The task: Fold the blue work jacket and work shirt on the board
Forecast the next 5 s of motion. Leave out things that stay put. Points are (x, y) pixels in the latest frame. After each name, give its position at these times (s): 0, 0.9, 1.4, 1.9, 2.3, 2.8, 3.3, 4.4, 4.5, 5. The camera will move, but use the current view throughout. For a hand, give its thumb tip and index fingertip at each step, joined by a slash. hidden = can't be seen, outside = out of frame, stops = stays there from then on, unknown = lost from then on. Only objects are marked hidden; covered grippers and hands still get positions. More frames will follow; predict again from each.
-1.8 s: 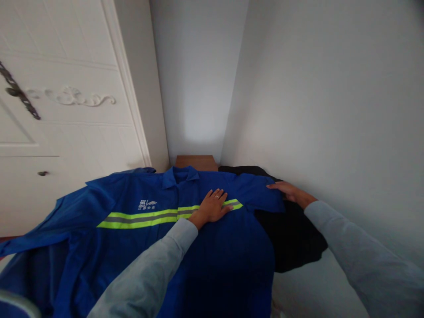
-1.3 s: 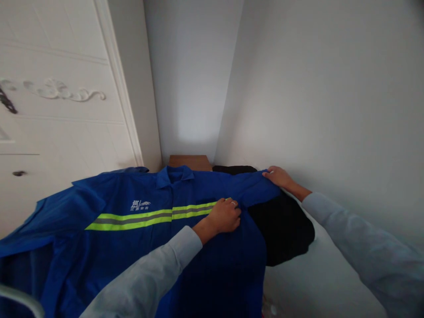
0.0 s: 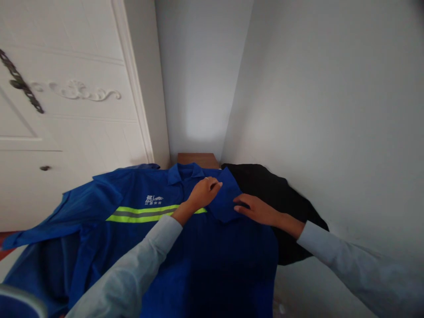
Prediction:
left hand: (222, 184)/(219, 192) (233, 182)/(230, 175) (233, 182)/(230, 175) (233, 181)/(230, 175) (234, 181)/(230, 176) (234, 182)/(230, 175) (234, 183)/(230, 176) (68, 210)/(51, 221) (68, 212)/(52, 223) (49, 183)/(43, 189)
right hand: (235, 207)/(232, 204) (252, 217)/(243, 209) (255, 213)/(252, 217) (253, 212)/(245, 208) (255, 210)/(251, 210) (255, 212)/(249, 208) (243, 228)/(240, 210) (237, 217)/(231, 203) (215, 222)/(206, 206) (126, 220)/(110, 219)

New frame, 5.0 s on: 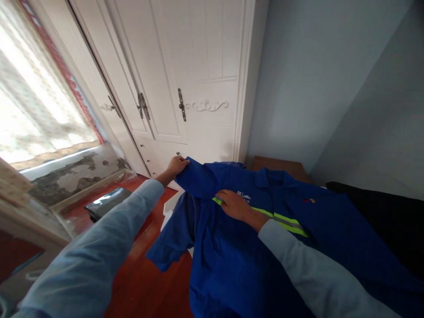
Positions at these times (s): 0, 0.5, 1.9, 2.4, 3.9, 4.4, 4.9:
blue short-sleeved work shirt with reflective stripe: (272, 247) (276, 250) (270, 246) (272, 246) (274, 258) (270, 250) (266, 248)
left hand: (190, 162)/(188, 165) (261, 199)/(256, 197) (204, 211)/(210, 207) (206, 209)/(212, 206) (206, 211)/(212, 212) (236, 195)/(236, 186) (241, 203)/(233, 189)
right hand: (224, 202)/(214, 197) (234, 206)/(225, 198) (235, 171)/(235, 169) (231, 169)/(232, 167) (247, 238)/(242, 241) (245, 201)/(233, 197) (226, 180)/(227, 172)

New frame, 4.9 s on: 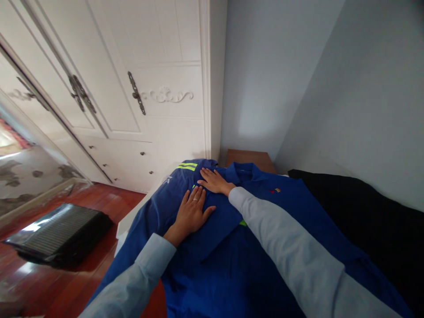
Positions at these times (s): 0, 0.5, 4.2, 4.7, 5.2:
blue short-sleeved work shirt with reflective stripe: (242, 247) (248, 250) (250, 271) (254, 276) (258, 282)
left hand: (214, 206)/(205, 191) (216, 226)/(208, 205) unknown
right hand: (197, 181)/(198, 171) (197, 179)/(201, 169) outside unknown

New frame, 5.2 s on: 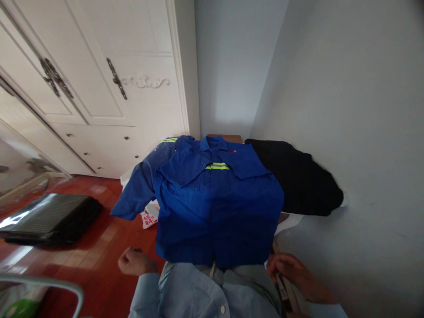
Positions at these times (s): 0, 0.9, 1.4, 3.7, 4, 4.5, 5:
blue short-sleeved work shirt with reflective stripe: (213, 194) (213, 194) (213, 194) (213, 206) (213, 201) (210, 179) (218, 151)
left hand: (141, 233)/(147, 229) (160, 207)/(159, 206) (167, 208)/(163, 205) (123, 264)/(136, 248) (136, 251)/(140, 233) (133, 187)/(137, 180) (177, 115)/(173, 119)
right hand: (273, 260)/(270, 273) (257, 205)/(256, 202) (253, 217)/(251, 214) (337, 278)/(316, 270) unknown

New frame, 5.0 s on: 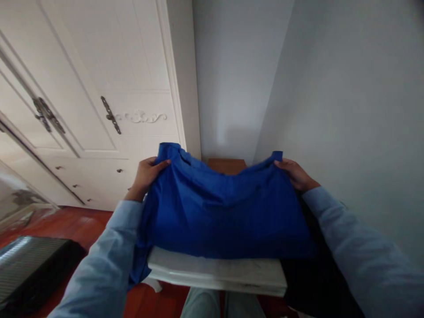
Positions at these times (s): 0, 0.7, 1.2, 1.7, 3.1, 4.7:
blue short-sleeved work shirt with reflective stripe: (225, 216) (223, 215) (224, 220) (224, 219) (220, 221) (218, 210)
left hand: (172, 165)/(168, 168) (173, 176)/(169, 177) (199, 182)/(200, 179) (199, 174)/(196, 178) (194, 176)/(193, 178) (156, 217)/(153, 204)
right hand: (271, 166)/(270, 167) (267, 180)/(268, 177) (236, 182)/(233, 175) (239, 184)/(241, 185) (241, 179)/(242, 182) (257, 198)/(257, 187)

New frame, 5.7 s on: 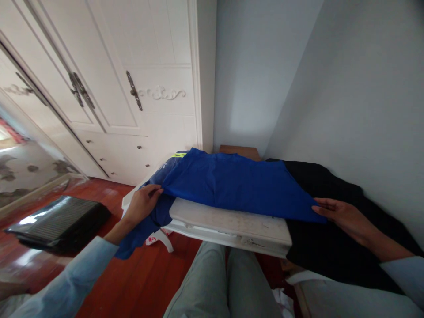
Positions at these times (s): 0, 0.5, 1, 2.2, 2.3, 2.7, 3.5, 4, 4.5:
left hand: (162, 190)/(163, 191) (166, 194)/(161, 189) (158, 196)/(153, 200) (224, 187)/(224, 177) (223, 180)/(222, 174) (225, 167)/(221, 160) (217, 161)/(215, 159) (207, 155)/(208, 156) (209, 155)/(208, 156)
right hand: (312, 205)/(308, 201) (314, 209)/(312, 202) (317, 216)/(313, 204) (256, 181)/(257, 173) (258, 180)/(260, 173) (226, 168)/(229, 161) (239, 164)/(245, 158) (248, 158)/(245, 158) (247, 160)/(244, 161)

